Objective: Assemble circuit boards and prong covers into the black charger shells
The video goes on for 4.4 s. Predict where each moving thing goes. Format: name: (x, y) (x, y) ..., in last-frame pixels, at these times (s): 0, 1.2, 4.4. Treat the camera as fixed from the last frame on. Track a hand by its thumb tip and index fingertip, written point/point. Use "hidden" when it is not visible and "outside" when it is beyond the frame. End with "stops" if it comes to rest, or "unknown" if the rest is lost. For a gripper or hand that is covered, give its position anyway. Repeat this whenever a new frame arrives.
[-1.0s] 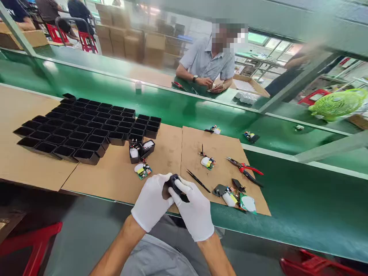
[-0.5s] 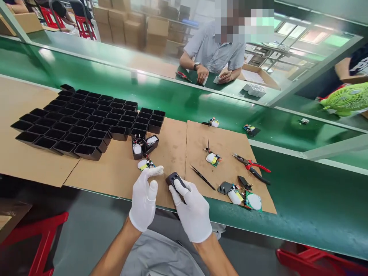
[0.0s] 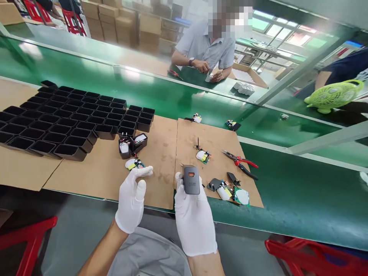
assembled black charger: (191, 180) (174, 166) (153, 93)
green circuit board with wired prong cover: (232, 125) (232, 125) (215, 206)
left hand: (143, 179)/(151, 170) (166, 171)/(166, 155) (117, 129)/(113, 131)
right hand: (195, 183)/(190, 173) (175, 158)/(173, 157) (209, 204)/(205, 189)

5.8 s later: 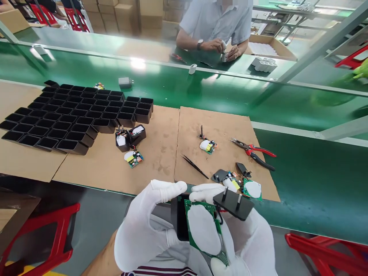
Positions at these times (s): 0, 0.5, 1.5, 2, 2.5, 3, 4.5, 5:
black charger shell: (180, 217) (177, 218) (175, 215) (173, 213) (171, 211) (172, 208) (168, 188) (175, 181)
green circuit board with wired prong cover: (205, 227) (195, 224) (190, 217) (187, 214) (184, 211) (180, 206) (177, 184) (185, 172)
left hand: (194, 226)/(187, 189) (188, 224)/(184, 190) (183, 221)/(182, 189) (184, 222)/(181, 187) (184, 218)/(182, 186) (186, 228)/(178, 189) (173, 191)/(171, 174) (175, 196)/(157, 167)
right hand: outside/(197, 201) (184, 263)/(196, 209) (181, 243)/(190, 195) (179, 239)/(191, 195) (175, 230)/(187, 200) (173, 218)/(181, 186) (170, 196)/(169, 183) unknown

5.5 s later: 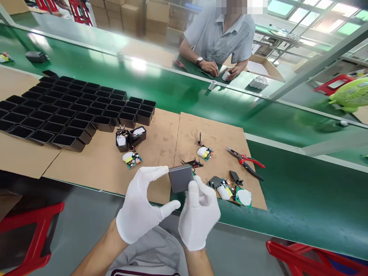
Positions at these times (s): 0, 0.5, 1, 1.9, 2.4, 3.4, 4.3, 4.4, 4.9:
black charger shell: (181, 179) (162, 182) (159, 183) (162, 182) (181, 190) (161, 212) (160, 184) (161, 184) (148, 206)
green circuit board with wired prong cover: (193, 166) (166, 181) (164, 177) (167, 178) (189, 172) (186, 193) (167, 167) (167, 166) (171, 194)
black tweezers: (188, 169) (188, 169) (188, 169) (188, 169) (188, 169) (188, 169) (208, 184) (197, 196) (209, 197)
left hand: (174, 194)/(167, 170) (166, 188)/(163, 170) (159, 182)/(162, 171) (167, 185)/(163, 167) (185, 209)/(173, 180) (165, 218)/(174, 199) (170, 194)/(161, 188) (172, 195)/(162, 187) (132, 202)/(157, 196)
right hand: (179, 186)/(184, 173) (175, 182)/(177, 182) (165, 189)/(163, 178) (167, 180)/(169, 177) unknown

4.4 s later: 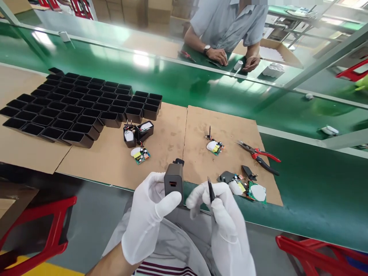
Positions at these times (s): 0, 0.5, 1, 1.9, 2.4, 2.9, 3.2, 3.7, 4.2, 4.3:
black charger shell: (174, 181) (161, 203) (165, 204) (180, 189) (179, 188) (174, 187) (172, 186) (171, 185) (175, 185) (176, 184)
green circuit board with wired prong cover: (179, 162) (184, 191) (190, 194) (175, 170) (168, 167) (160, 166) (158, 167) (159, 166) (172, 169) (173, 169)
black tweezers: (212, 194) (225, 194) (239, 201) (232, 221) (219, 214) (206, 208) (204, 207) (200, 202) (220, 205) (222, 197)
left hand: (185, 192)/(174, 184) (144, 199)/(169, 193) (152, 196)/(173, 199) (192, 200)/(177, 187) (190, 197)/(172, 183) (185, 190)/(167, 181) (181, 190)/(165, 181) (178, 188)/(164, 179) (184, 190)/(173, 182) (184, 188)/(173, 183)
right hand: (215, 193)/(203, 202) (182, 186)/(202, 200) (191, 193)/(231, 206) (217, 206)/(207, 211) (215, 201)/(201, 200) (198, 197)/(191, 205) (197, 196)/(188, 205) (194, 193)/(181, 190) (213, 195)/(204, 194) (213, 186)/(206, 184)

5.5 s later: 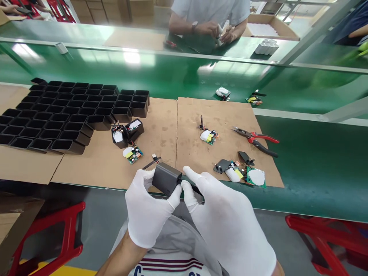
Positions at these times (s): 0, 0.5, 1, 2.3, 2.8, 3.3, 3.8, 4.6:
black charger shell: (167, 179) (166, 180) (166, 181) (165, 171) (163, 172) (165, 172) (167, 172) (168, 174)
green circuit board with wired prong cover: (153, 161) (151, 163) (150, 165) (169, 168) (167, 165) (168, 166) (171, 166) (172, 171)
black tweezers: (194, 190) (192, 193) (193, 196) (197, 160) stops
left hand: (176, 182)/(160, 176) (172, 182)/(157, 178) (171, 185)/(156, 180) (171, 179)/(157, 157) (169, 170)/(165, 166) (166, 166)/(164, 166) (166, 166)/(165, 167) (173, 172)/(165, 165)
right hand: (192, 182)/(185, 170) (189, 184)/(178, 173) (187, 186)/(175, 174) (174, 172)/(174, 159) (171, 171)/(165, 166) (173, 174)/(169, 168) (173, 177)/(167, 167) (170, 177)/(178, 162)

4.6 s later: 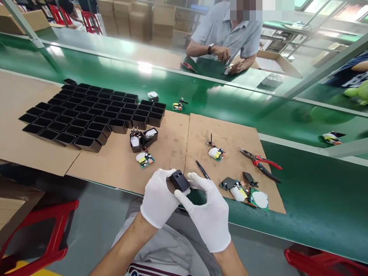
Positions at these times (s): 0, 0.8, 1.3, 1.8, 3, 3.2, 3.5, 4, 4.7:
left hand: (181, 183)/(174, 174) (177, 189)/(175, 170) (182, 190)/(178, 168) (180, 187)/(177, 171) (178, 188)/(176, 171) (178, 189)/(176, 172) (177, 189)/(176, 171) (178, 189)/(177, 174) (177, 184)/(177, 173)
right hand: (179, 187)/(188, 173) (181, 188)/(179, 178) (196, 191)/(192, 185) (186, 192)/(187, 183) (186, 192)/(188, 187) (186, 191)/(187, 188) (186, 190)/(190, 187) (186, 184)/(182, 175) (185, 188)/(179, 179)

